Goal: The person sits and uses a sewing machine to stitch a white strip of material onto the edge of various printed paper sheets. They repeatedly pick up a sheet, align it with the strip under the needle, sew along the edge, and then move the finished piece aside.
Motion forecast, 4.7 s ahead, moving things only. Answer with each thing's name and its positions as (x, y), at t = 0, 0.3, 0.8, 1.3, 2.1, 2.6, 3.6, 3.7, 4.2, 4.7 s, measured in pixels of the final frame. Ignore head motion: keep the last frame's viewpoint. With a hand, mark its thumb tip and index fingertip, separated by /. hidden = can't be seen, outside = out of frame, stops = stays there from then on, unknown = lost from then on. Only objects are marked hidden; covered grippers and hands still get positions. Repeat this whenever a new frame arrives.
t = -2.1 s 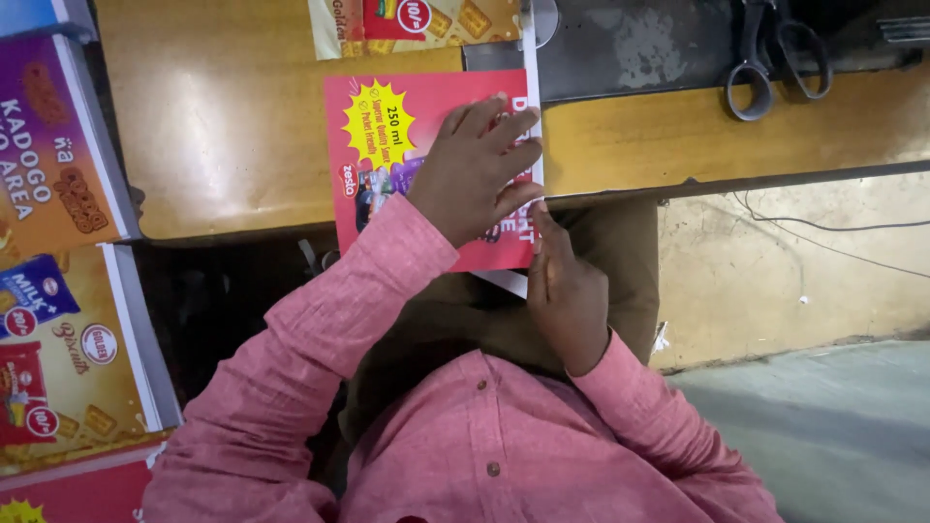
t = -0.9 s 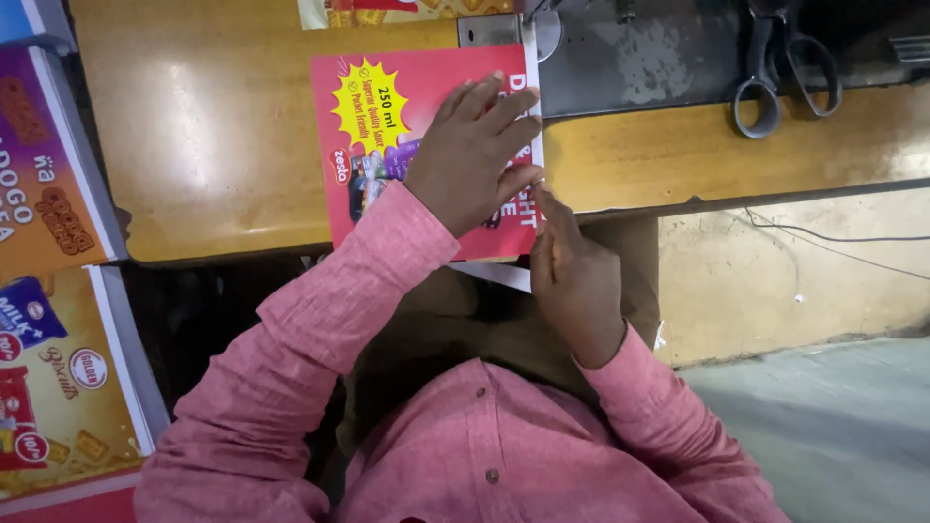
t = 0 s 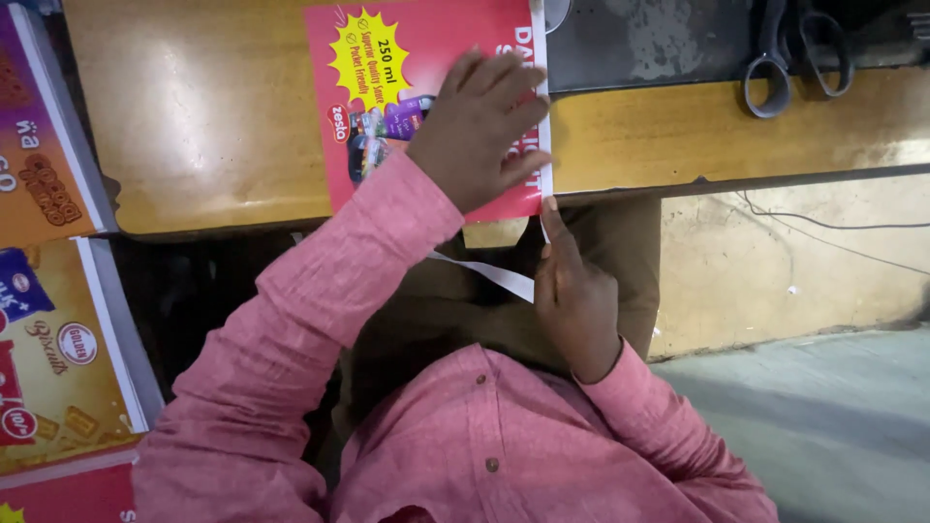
red soy sauce printed sheet: (429, 110) (425, 103) (425, 28) outside outside (411, 38) (404, 45) (406, 49) (414, 35) (414, 35)
long white fabric strip: (545, 153) (546, 151) (545, 118) (543, 104) (542, 75) (551, 151) stops
left hand: (550, 159)/(543, 113) (550, 176)/(541, 126) (540, 142)/(537, 127) (523, 86)/(531, 83) (517, 48)/(532, 34) (558, 103)/(541, 75) (567, 117)/(537, 93) (566, 122)/(539, 92) (557, 175)/(544, 144) (556, 174)/(542, 140)
right hand: (557, 256)/(552, 208) (559, 246)/(553, 200) (561, 193)/(549, 150) (556, 131)/(541, 84) (553, 87)/(541, 47) (570, 234)/(564, 186) (565, 248)/(555, 191) (567, 247)/(555, 191) (553, 253)/(553, 209) (554, 258)/(551, 211)

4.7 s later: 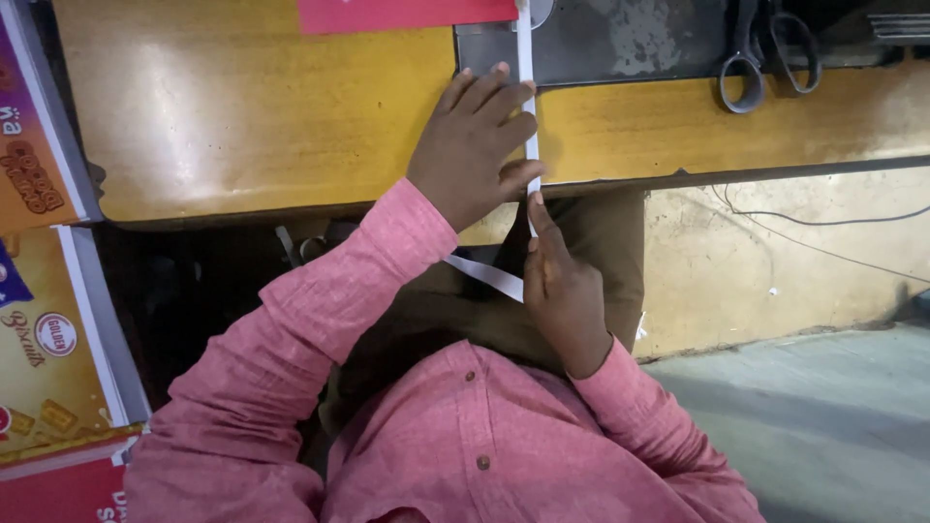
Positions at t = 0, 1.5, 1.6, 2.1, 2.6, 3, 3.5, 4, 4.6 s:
long white fabric strip: (532, 148) (537, 144) (537, 142) (532, 147) (531, 147) (532, 126) (530, 107) (543, 114) (535, 120)
large black-handled scissors: (761, 38) (761, 38) (761, 38) (761, 38) (761, 38) (761, 38) (761, 38) (761, 38) (756, 57)
left hand: (543, 166)/(528, 133) (558, 185)/(538, 143) (558, 187)/(538, 144) (555, 180)/(530, 149) (550, 171)/(533, 140) (538, 136)/(532, 102) (516, 102)/(529, 101) (510, 90)/(521, 79) outside
right hand: (541, 249)/(537, 202) (532, 244)/(527, 205) (532, 243)/(525, 206) (530, 245)/(529, 195) (532, 242)/(529, 194) (543, 218)/(540, 166) (545, 153)/(534, 109) (537, 133)/(544, 96) (756, 97)/(770, 98)

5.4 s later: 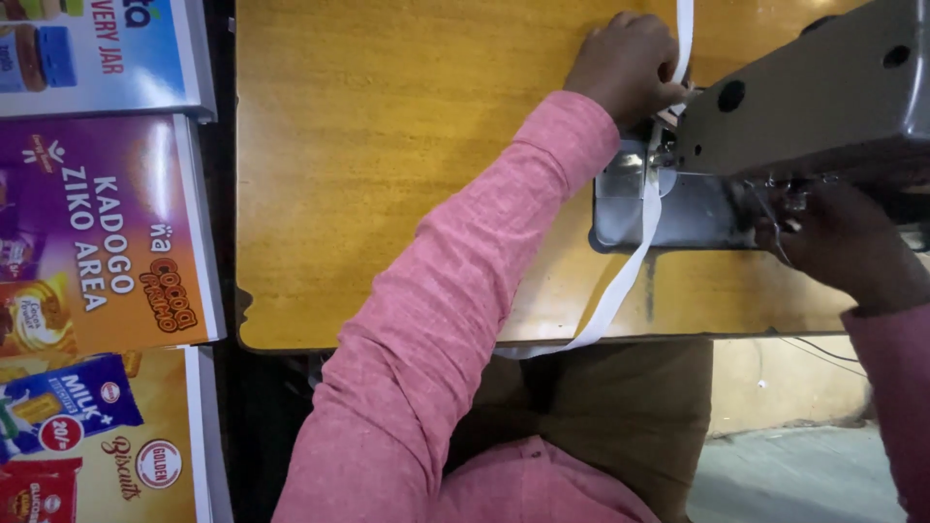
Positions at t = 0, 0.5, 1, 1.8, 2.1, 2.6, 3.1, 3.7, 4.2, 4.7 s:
long white fabric strip: (641, 250) (642, 247) (641, 250) (641, 273) (648, 270) (624, 256) (621, 245) (619, 288) (623, 268) (626, 259)
large black-handled scissors: (759, 196) (752, 189) (789, 199) (860, 228) stops
left hand: (687, 93)/(663, 80) (681, 86)/(652, 95) (681, 64)/(657, 18) (663, 411)/(646, 412) (621, 440)/(605, 459) (640, 240)/(650, 233) (613, 236)/(648, 223) (647, 282)/(644, 257) (670, 349)/(656, 310) (664, 305)/(648, 271)
right hand: (761, 232)/(769, 227) (756, 200)/(770, 174) (857, 228)/(872, 197) (693, 338)/(681, 288) (698, 351)/(688, 292) (663, 340)/(668, 292) (654, 336)/(656, 291) (636, 385)/(650, 345) (638, 399)/(640, 353) (655, 381)/(659, 328)

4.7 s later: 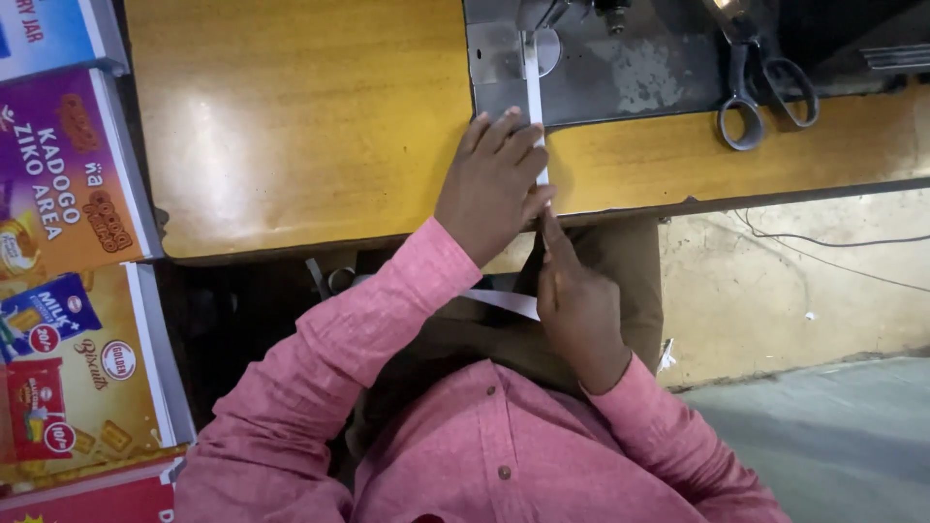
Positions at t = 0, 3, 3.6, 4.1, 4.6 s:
long white fabric strip: (541, 157) (562, 161) (544, 177) (541, 184) (540, 174)
red and white tomato sachet printed sheet: hidden outside (430, 176) (439, 166) (437, 161)
left hand: (560, 186)/(542, 156) outside (526, 247)/(517, 240) (544, 244)/(530, 219) (550, 204)/(542, 160)
right hand: (545, 257)/(537, 202) (556, 252)/(558, 217) (556, 248)/(550, 200) (554, 260)/(553, 210) (545, 276)/(541, 227)

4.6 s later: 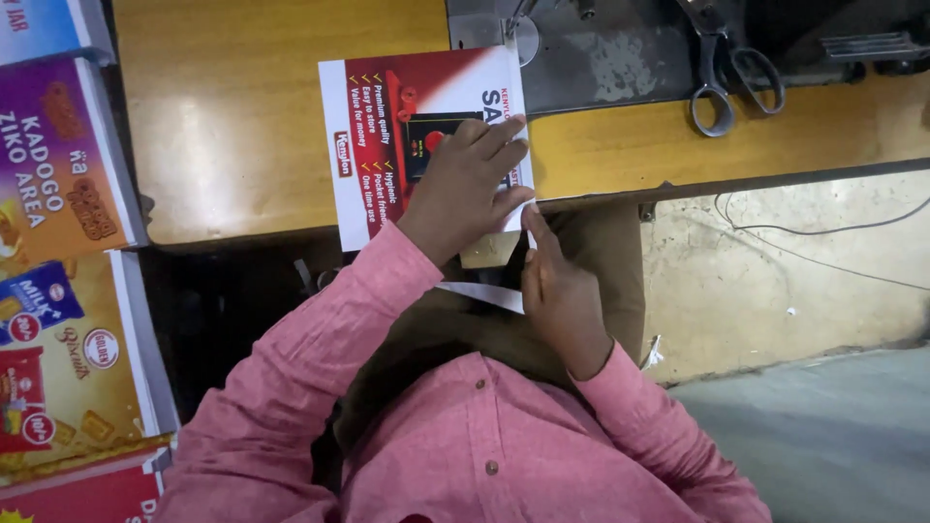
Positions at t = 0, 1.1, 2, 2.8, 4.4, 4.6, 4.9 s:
long white fabric strip: (526, 163) (522, 128) (517, 87) (526, 166) (520, 150) (519, 158) (520, 150)
red and white tomato sachet printed sheet: (424, 147) (413, 54) outside (402, 30) (385, 2) stops
blue and yellow Zesta jam printed sheet: (46, 26) (46, 26) (46, 26) (46, 26) hidden hidden outside
left hand: (535, 188)/(528, 146) (495, 158)/(523, 147) (489, 70)/(502, 66) (532, 132)/(513, 120) (12, 1)/(15, 36) unknown
right hand: (532, 258)/(527, 210) (531, 193)/(523, 159) (526, 114)/(517, 82) (542, 240)/(538, 195) (530, 263)/(530, 221) stops

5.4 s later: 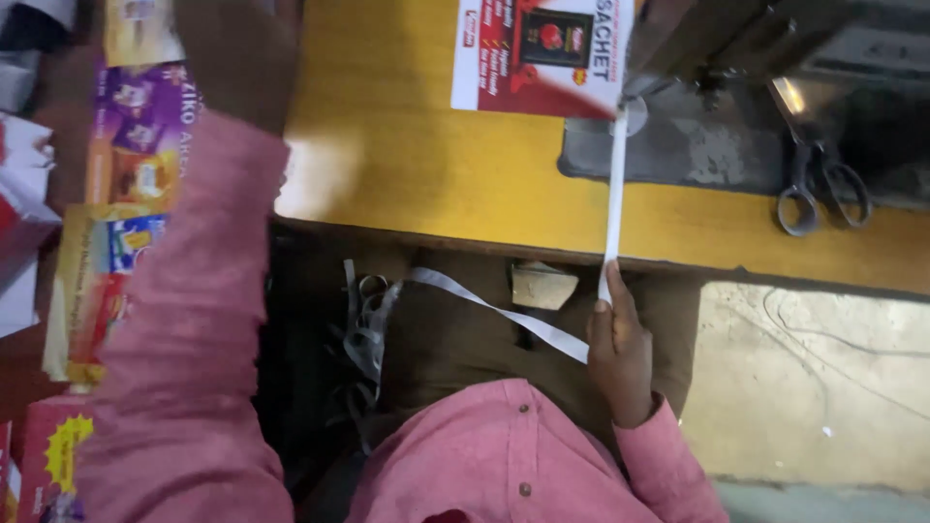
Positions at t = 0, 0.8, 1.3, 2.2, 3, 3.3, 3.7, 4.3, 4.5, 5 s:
long white fabric strip: (615, 203) (624, 237) (619, 232) (618, 221) (614, 220) (616, 217) (618, 198) (617, 180) (618, 172) (612, 220)
blue and yellow Zesta jam printed sheet: (167, 22) (533, 213) (526, 213) (525, 202) (527, 172) (530, 158) (539, 124) (538, 92) (539, 89) (537, 98)
left hand: (307, 36)/(301, 40) (597, 273)/(602, 252) (607, 225)/(616, 196) (622, 234)/(622, 192) (613, 220)/(618, 190) (608, 250)/(614, 229) (604, 215)/(613, 208) (605, 161)/(610, 157) (607, 153)/(612, 151) (616, 171)/(612, 169)
right hand: (606, 307)/(611, 263) (633, 309)/(626, 268) (615, 311)/(624, 272) (607, 312)/(615, 274) (607, 303)/(613, 264) (610, 292)/(608, 251) (620, 255)/(619, 215) (627, 198)/(619, 169) (628, 188)/(618, 160) (617, 271)/(621, 232)

